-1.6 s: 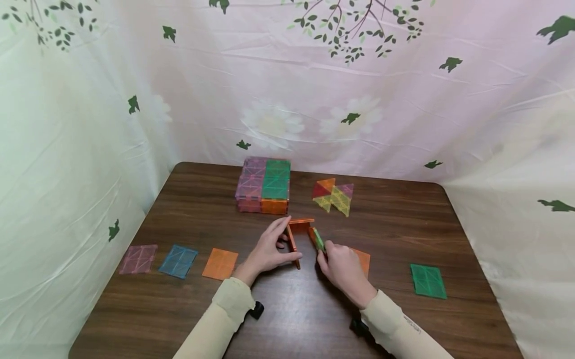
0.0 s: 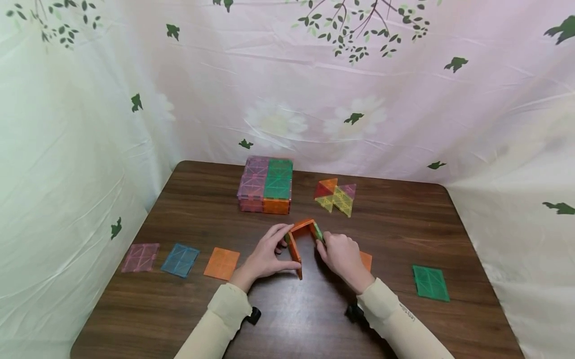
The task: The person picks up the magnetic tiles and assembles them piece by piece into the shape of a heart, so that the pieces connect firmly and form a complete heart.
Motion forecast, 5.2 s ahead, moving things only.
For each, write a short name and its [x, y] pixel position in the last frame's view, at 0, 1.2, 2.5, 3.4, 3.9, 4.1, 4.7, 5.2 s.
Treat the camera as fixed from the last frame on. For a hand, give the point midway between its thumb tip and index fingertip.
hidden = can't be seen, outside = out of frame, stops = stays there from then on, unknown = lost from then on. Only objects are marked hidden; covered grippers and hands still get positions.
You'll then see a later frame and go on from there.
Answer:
orange and green three-triangle tile strip: [296, 254] [309, 268] [312, 266] stops
orange square tile: [302, 228] [288, 245] stops
orange square tile: [365, 261] [355, 271] [332, 252] stops
green square tile: [430, 283] [430, 283] [430, 283] [430, 283] [430, 283] [434, 279] [378, 247] [325, 244]

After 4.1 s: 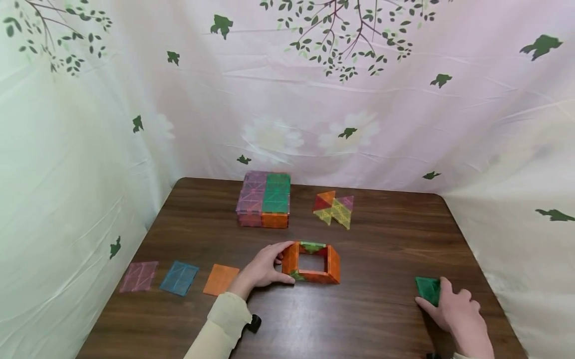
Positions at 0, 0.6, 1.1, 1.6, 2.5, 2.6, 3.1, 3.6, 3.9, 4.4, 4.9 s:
orange square tile: [290, 259] [290, 259] [290, 259] [290, 259] [292, 260] [292, 258] [286, 251] [267, 246] [246, 235] [241, 227] hidden
orange, green and red three-triangle tile strip: [313, 248] [313, 248] hidden hidden hidden hidden [306, 237] [288, 242] [267, 231] [261, 222] [268, 220]
orange square tile: [333, 263] [333, 263] [333, 263] [333, 263] [335, 263] [335, 262] [328, 253] [309, 246] [287, 237] [280, 230] [283, 224]
green square tile: [429, 290] [370, 260] [319, 258] [317, 257] [315, 258] [315, 257] [308, 256] [288, 258] [269, 248] [259, 239] hidden
left hand: [300, 263] [301, 262] [301, 262] [301, 262] [302, 262] [301, 260] [297, 253] [274, 243] [253, 234] [247, 226] [273, 217]
right hand: [438, 295] [378, 265] [324, 263] [323, 261] [333, 263] [332, 262] [326, 255] [312, 244] [293, 238] [287, 234] [288, 204]

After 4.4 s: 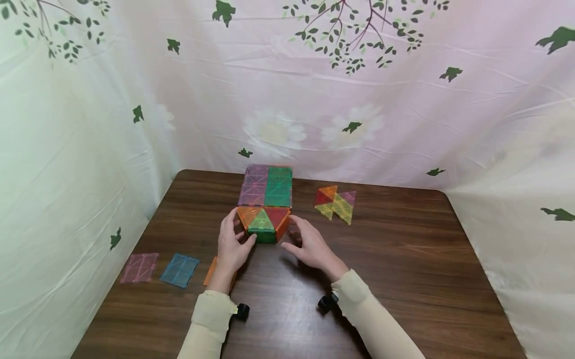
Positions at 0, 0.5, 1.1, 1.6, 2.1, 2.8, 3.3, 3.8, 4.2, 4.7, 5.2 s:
orange, green and red three-triangle tile strip: [263, 218] [270, 216] [257, 223] [241, 216] [242, 200] [257, 199] [264, 196] stops
orange square tile: [283, 227] [286, 220] [272, 235] [258, 238] [249, 230] [262, 230] [266, 225] stops
purple and green tile box: [267, 187] [268, 187] [272, 193] [274, 201] [279, 206] [293, 206] [302, 206] stops
orange, red and yellow three-triangle tile strip: [324, 198] [324, 198] [324, 198] [324, 198] [324, 198] [326, 199] [334, 210] [345, 237] [347, 240] stops
yellow and purple three-triangle tile strip: [344, 205] [344, 205] [344, 205] [344, 205] [344, 205] hidden hidden hidden [367, 248] stops
left hand: [249, 222] [275, 212] [266, 221] [249, 216] [247, 203] [262, 204] [264, 203] [270, 202] [274, 200] [327, 249] [356, 268]
right hand: [289, 230] [290, 200] [289, 207] [303, 195] [306, 218] [328, 201] [338, 216] [350, 243] [364, 249] [369, 251] [363, 252]

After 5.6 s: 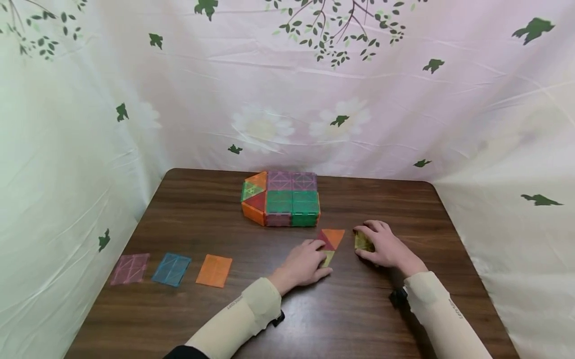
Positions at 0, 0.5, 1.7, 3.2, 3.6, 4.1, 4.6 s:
orange, red and yellow three-triangle tile strip: [328, 244] [302, 255] [294, 254] [293, 251] [294, 252] [294, 253] [299, 258]
yellow and purple three-triangle tile strip: [364, 241] [363, 239] [371, 244] [386, 246] [386, 243] stops
left hand: [333, 268] [308, 262] [298, 252] [299, 252] [300, 254] [300, 254] [255, 251]
right hand: [361, 242] [361, 238] [367, 226] [386, 225] [385, 220] [320, 254] [316, 263]

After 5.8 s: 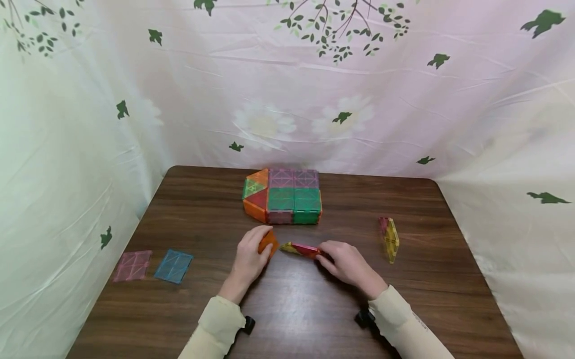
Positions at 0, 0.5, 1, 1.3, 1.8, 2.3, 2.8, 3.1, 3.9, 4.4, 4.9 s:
orange, red and yellow three-triangle tile strip: [304, 249] [304, 249] [304, 248] [304, 249] [303, 248] [302, 247] [305, 244] [300, 233] [301, 235] [306, 237] [310, 236]
yellow and purple three-triangle tile strip: [389, 237] [389, 237] [389, 237] [389, 237] [389, 237] [389, 237] [389, 237] [388, 229] [378, 238] [345, 253] [313, 258]
orange square tile: [268, 243] [280, 247] [248, 239] [263, 253] [277, 250] [277, 254] [280, 252] [277, 246] [277, 246] [283, 246] [288, 245]
left hand: [275, 238] [294, 246] [285, 252] [273, 253] [284, 250] [284, 255] [289, 253] [286, 248] [288, 247] [293, 246] [298, 247]
right hand: [321, 259] [322, 259] [322, 260] [322, 260] [319, 258] [319, 258] [338, 239] [391, 220] [391, 242] [357, 256] [322, 262]

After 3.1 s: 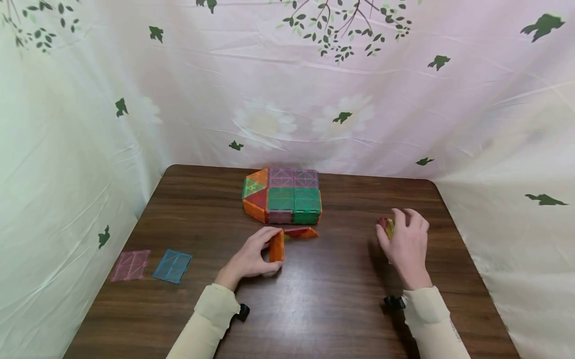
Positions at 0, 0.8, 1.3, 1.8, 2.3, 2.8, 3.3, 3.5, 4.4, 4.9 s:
orange, red and yellow three-triangle tile strip: [299, 233] [301, 235] [305, 237] [310, 236] [311, 237] [310, 237] [310, 237] [310, 238] [308, 239] [305, 240]
yellow and purple three-triangle tile strip: [387, 229] [377, 238] [344, 253] [313, 258] [307, 261] [308, 263] [311, 263] [310, 263] [309, 266] [308, 267]
orange square tile: [277, 246] [277, 246] [283, 245] [287, 245] [288, 247] [288, 247] [287, 248] [286, 249] stops
left hand: [286, 248] [288, 247] [293, 246] [298, 247] [298, 250] [298, 251] [298, 251] [298, 253] [295, 254] [293, 255]
right hand: [390, 221] [389, 242] [356, 256] [321, 262] [313, 265] [314, 270] [320, 268] [319, 270] [324, 273] [323, 274]

